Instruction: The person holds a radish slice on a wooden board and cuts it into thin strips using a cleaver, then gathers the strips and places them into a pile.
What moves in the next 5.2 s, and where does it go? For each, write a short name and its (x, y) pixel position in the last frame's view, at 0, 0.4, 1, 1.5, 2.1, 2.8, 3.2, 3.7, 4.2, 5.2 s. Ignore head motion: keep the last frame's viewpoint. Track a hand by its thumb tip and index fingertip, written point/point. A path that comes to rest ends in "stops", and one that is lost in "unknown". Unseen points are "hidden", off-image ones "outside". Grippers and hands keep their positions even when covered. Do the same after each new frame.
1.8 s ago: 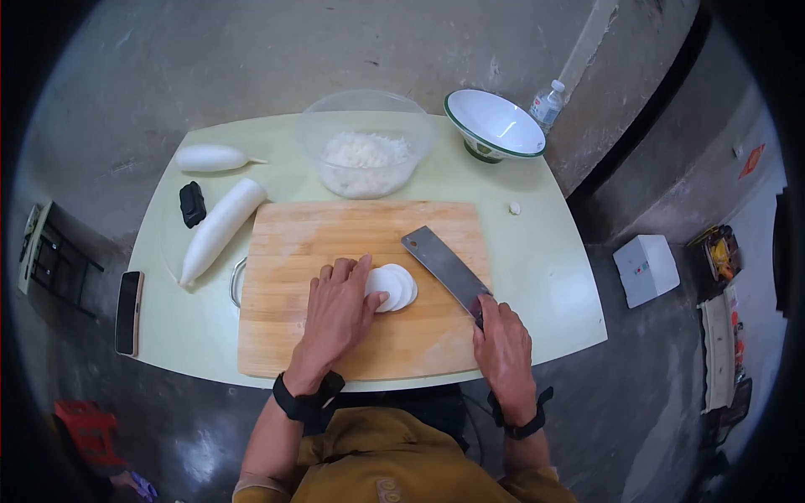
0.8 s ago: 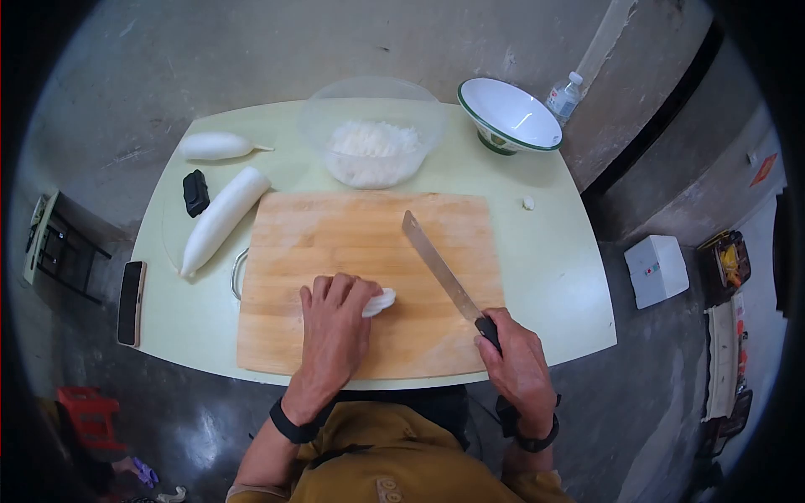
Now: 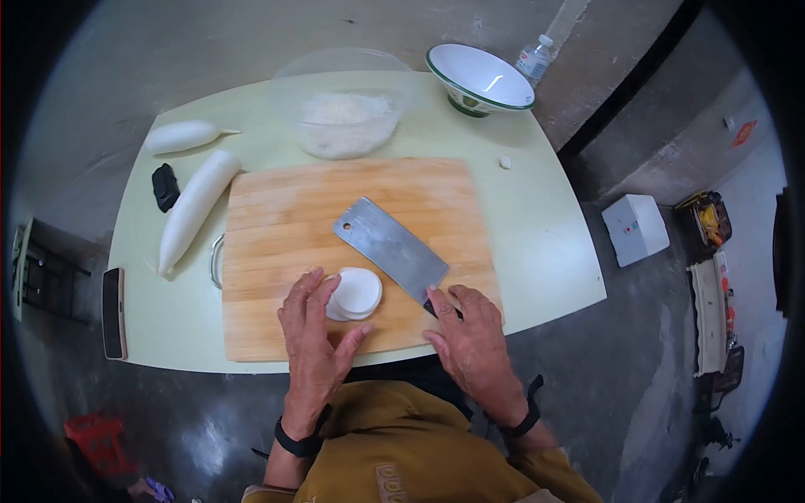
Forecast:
steel cleaver with black handle: (401, 258) (402, 260) (405, 259) (368, 276) (371, 270) (359, 270) (367, 266) (357, 261) (356, 255) (426, 241)
stack of round white radish slices: (353, 293) (353, 293) (353, 294) (344, 294) stops
left hand: (367, 329)/(335, 280) (367, 332)/(330, 279) (363, 324)/(331, 271) (359, 320)/(331, 264) (355, 323)/(331, 270) (358, 322)/(333, 277) (363, 314)/(336, 264) (363, 318)/(329, 277) (353, 312)/(336, 297) (318, 305)/(307, 296)
right hand: (429, 335)/(435, 290) (429, 346)/(438, 291) (445, 339)/(452, 309) (429, 339)/(428, 310) (429, 335)/(429, 311) (422, 335)/(419, 309) (423, 336)/(424, 307) (405, 325)/(402, 282) (397, 297)/(397, 282) (434, 285)/(434, 281)

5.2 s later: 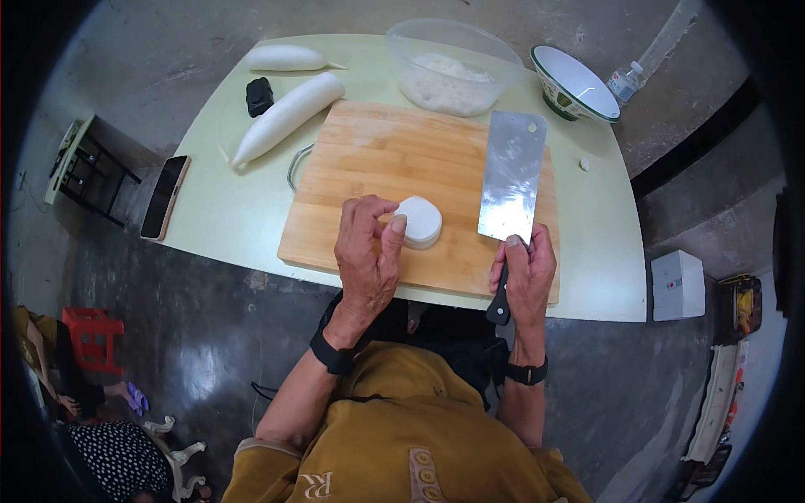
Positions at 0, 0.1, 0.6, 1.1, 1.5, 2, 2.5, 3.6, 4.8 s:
steel cleaver with black handle: (509, 196) (509, 197) (509, 198) (513, 199) (515, 198) (514, 200) (513, 197) (477, 200) (435, 191)
left hand: (400, 216)/(391, 206) (400, 217)/(390, 206) (394, 217)/(387, 207) (398, 218)/(389, 206) (397, 215)/(387, 205) (401, 216)/(388, 206) (402, 214)/(395, 203) (434, 253)/(421, 214) (422, 230)/(420, 216)
right hand: (510, 235)/(510, 234) (511, 236)/(510, 235) (511, 236)/(510, 236) (514, 236)/(513, 232) (516, 235)/(513, 233) (514, 236)/(512, 234) (515, 235)/(511, 232) (493, 246)/(495, 244) (470, 240)/(476, 224)

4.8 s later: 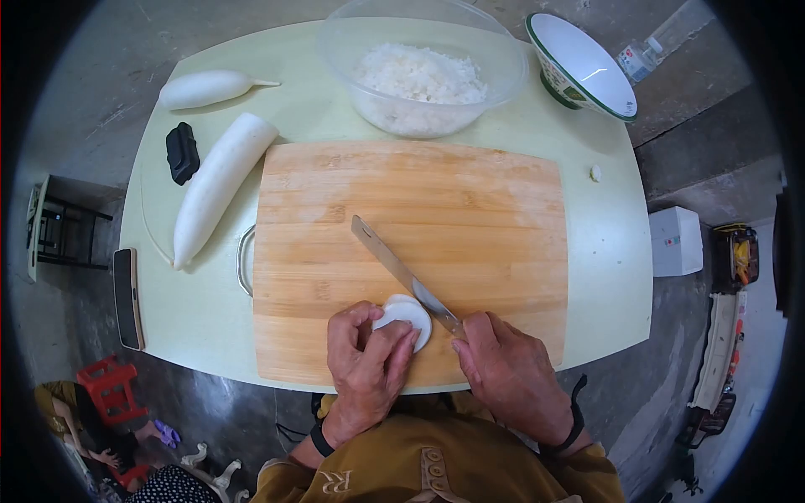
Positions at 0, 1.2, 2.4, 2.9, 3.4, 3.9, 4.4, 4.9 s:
steel cleaver with black handle: (419, 288) (426, 298) (420, 292) (426, 307) (421, 305) (421, 295) (423, 305) (417, 302)
right hand: (467, 351)/(473, 338) (473, 365)/(471, 340) (462, 357)/(471, 346) (479, 377)/(489, 369) (474, 369)/(483, 363) (459, 357)/(474, 350) (475, 377)/(484, 366) (468, 368)/(476, 356)

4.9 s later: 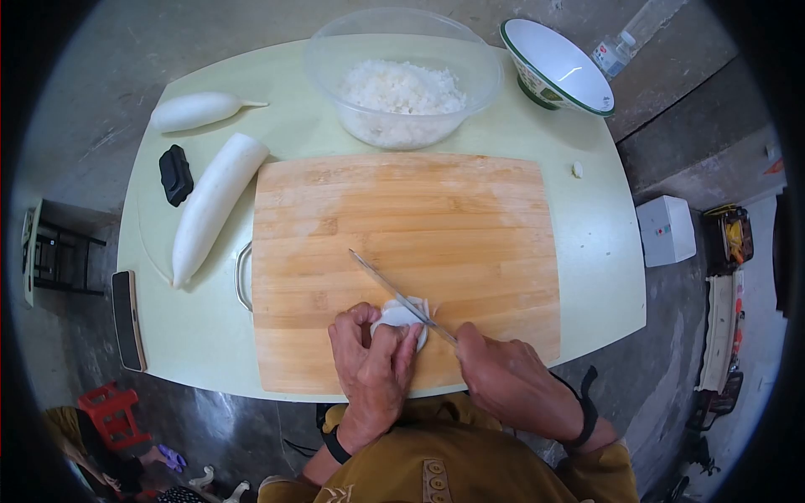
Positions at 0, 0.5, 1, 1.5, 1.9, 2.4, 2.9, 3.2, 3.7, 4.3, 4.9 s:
steel cleaver with black handle: (413, 306) (417, 295) (418, 311) (410, 306) (409, 292) (410, 304) (418, 312) (402, 296) (412, 301) (424, 320) (416, 298)
right hand: (467, 365)/(473, 353) (465, 363)/(474, 349) (476, 377)/(480, 365) (465, 367)/(468, 352) (452, 351)/(460, 339) (466, 368)/(472, 356) (471, 370)/(478, 356) (447, 356)/(453, 343) (463, 367)/(474, 357) (476, 380)/(484, 369) (466, 362)/(474, 350)

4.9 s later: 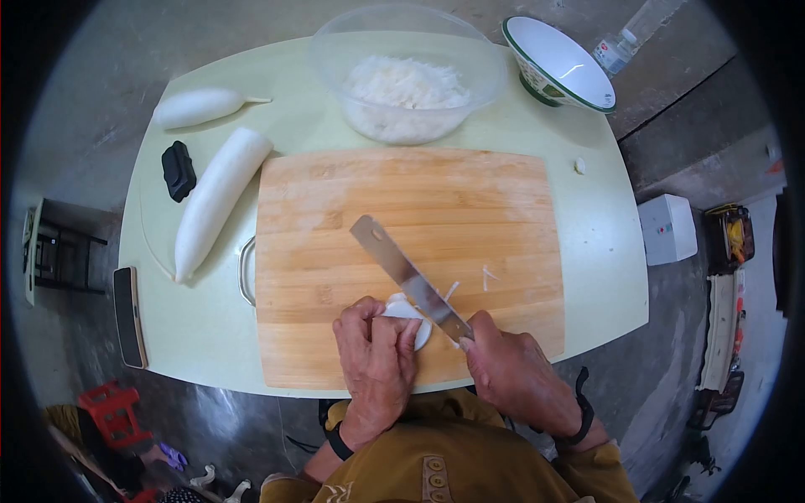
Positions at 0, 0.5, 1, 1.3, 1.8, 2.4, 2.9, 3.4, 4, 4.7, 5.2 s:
steel cleaver with black handle: (421, 292) (426, 312) (399, 288) (411, 282) (416, 301) (400, 295) (412, 294) (423, 313) (404, 287) (417, 303) (421, 310)
right hand: (471, 356)/(479, 344) (482, 379)/(486, 365) (449, 351)/(454, 337) (458, 349)/(466, 332) (471, 369)/(476, 355) (451, 361)/(456, 345) (465, 363)/(473, 349) (474, 376)/(486, 366) (446, 349)/(454, 336) (467, 370)/(475, 358) (476, 376)/(482, 364)

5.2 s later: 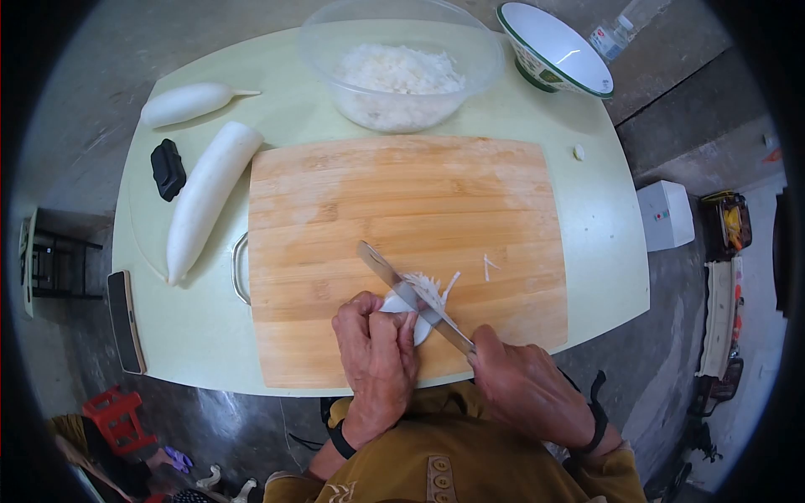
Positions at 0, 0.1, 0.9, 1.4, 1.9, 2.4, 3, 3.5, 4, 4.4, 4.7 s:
steel cleaver with black handle: (421, 303) (414, 296) (408, 294) (418, 308) (401, 281) (409, 284) (422, 313) (400, 290) (405, 293) (397, 284) (396, 286)
left hand: (406, 315)/(396, 316) (407, 317)/(397, 317) (402, 318)/(393, 318) (404, 317)/(394, 319) (406, 324)/(394, 318) (407, 322)/(398, 321) (403, 321)/(394, 321) (403, 321)/(397, 321) (405, 321)/(399, 321) (403, 325)/(395, 319) (419, 342)/(394, 314)
right hand: (480, 369)/(487, 357) (467, 361)/(474, 347) (466, 363)/(471, 350) (476, 375)/(483, 364) (448, 349)/(456, 329) (455, 351)/(469, 339) (483, 384)/(487, 369) (455, 360)/(461, 344) (451, 357)/(460, 342) (441, 344)/(451, 333) (439, 343)/(450, 337)

